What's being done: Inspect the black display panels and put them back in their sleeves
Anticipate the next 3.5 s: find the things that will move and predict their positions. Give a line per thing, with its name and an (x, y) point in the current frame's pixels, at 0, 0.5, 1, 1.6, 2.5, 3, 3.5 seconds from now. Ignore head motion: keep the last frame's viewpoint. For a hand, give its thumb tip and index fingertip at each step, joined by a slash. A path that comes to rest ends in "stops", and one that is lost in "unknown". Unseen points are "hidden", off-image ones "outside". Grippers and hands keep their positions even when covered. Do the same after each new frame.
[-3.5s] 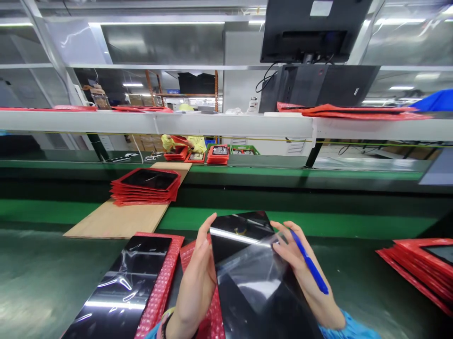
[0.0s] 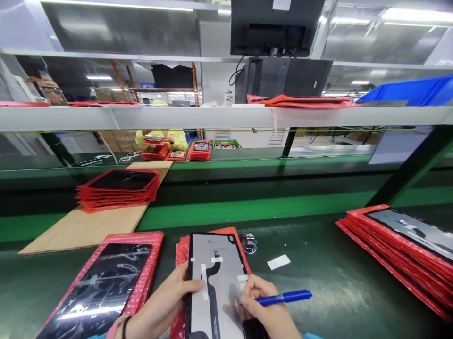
blue pen: (282, 299) (296, 280) (314, 258) (277, 252) (280, 239) (304, 247) (287, 247)
black display panel: (218, 287) (220, 263) (205, 228) (209, 229) (226, 228) (242, 227) (203, 218)
left hand: (206, 287)/(208, 267) (200, 247)/(196, 223) (180, 218)/(172, 202) (194, 224)/(174, 207) (224, 267)/(234, 268) (189, 222)/(190, 225) (152, 214)/(156, 211)

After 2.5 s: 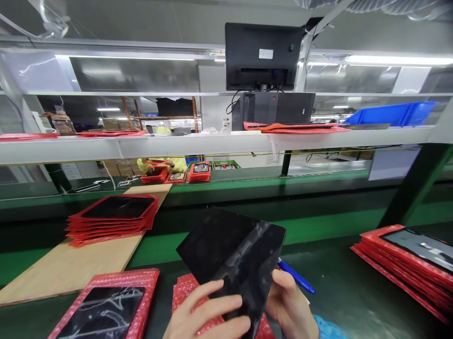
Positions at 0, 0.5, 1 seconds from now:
blue pen: (296, 277) (325, 288) (305, 288)
black display panel: (232, 264) (250, 262) (206, 252)
left hand: (233, 321)/(246, 321) (191, 258)/(192, 261) (149, 250)/(153, 245)
right hand: (270, 270)/(253, 263) (305, 275)/(283, 272) (270, 264)/(260, 248)

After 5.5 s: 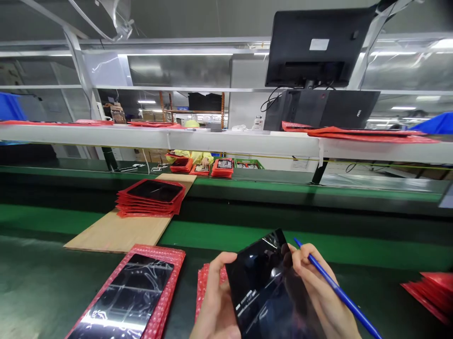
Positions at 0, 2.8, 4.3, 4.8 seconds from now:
blue pen: (338, 289) (312, 306) hidden hidden
black display panel: (273, 292) (238, 333) (241, 334) outside
red bubble-wrap sleeve: (205, 285) (205, 285) (286, 328) outside
left hand: (230, 321)/(234, 252) (218, 283)/(202, 261) (218, 317)/(214, 297) (118, 295)/(124, 278)
right hand: (295, 262)/(304, 265) (291, 287)/(287, 280) unknown

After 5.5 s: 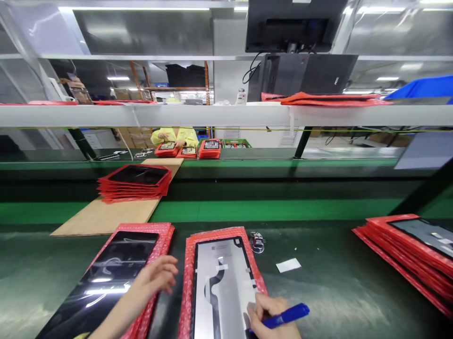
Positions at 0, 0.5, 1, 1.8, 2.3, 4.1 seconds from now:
blue pen: (282, 318) (284, 308) (287, 299) (314, 271) (286, 248) (288, 261)
black display panel: (223, 289) (223, 289) (228, 288) (241, 252) (227, 237) (217, 209)
left hand: (174, 270)/(175, 263) (189, 279)/(189, 268) (206, 272)/(201, 265) (218, 229)/(205, 206) (208, 222)/(196, 203) (158, 215)/(162, 215)
right hand: (248, 309)/(266, 324) (250, 297)/(267, 315) (266, 283)/(265, 300) (271, 251)/(282, 263) (252, 226)/(265, 240) (267, 248)/(263, 211)

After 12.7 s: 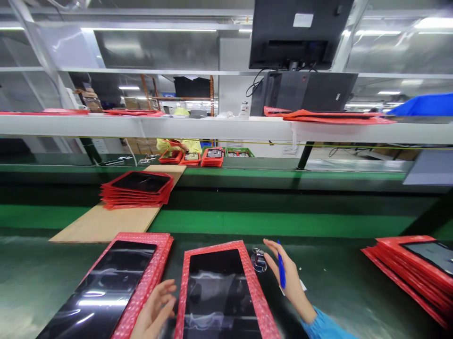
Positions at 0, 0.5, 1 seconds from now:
blue pen: hidden (267, 304) (284, 305)
black display panel: (219, 295) (216, 293) (179, 290)
red bubble-wrap sleeve: (258, 292) (249, 272) (223, 289)
left hand: (172, 293)/(171, 285) (188, 283)/(191, 280) (165, 271)/(168, 251)

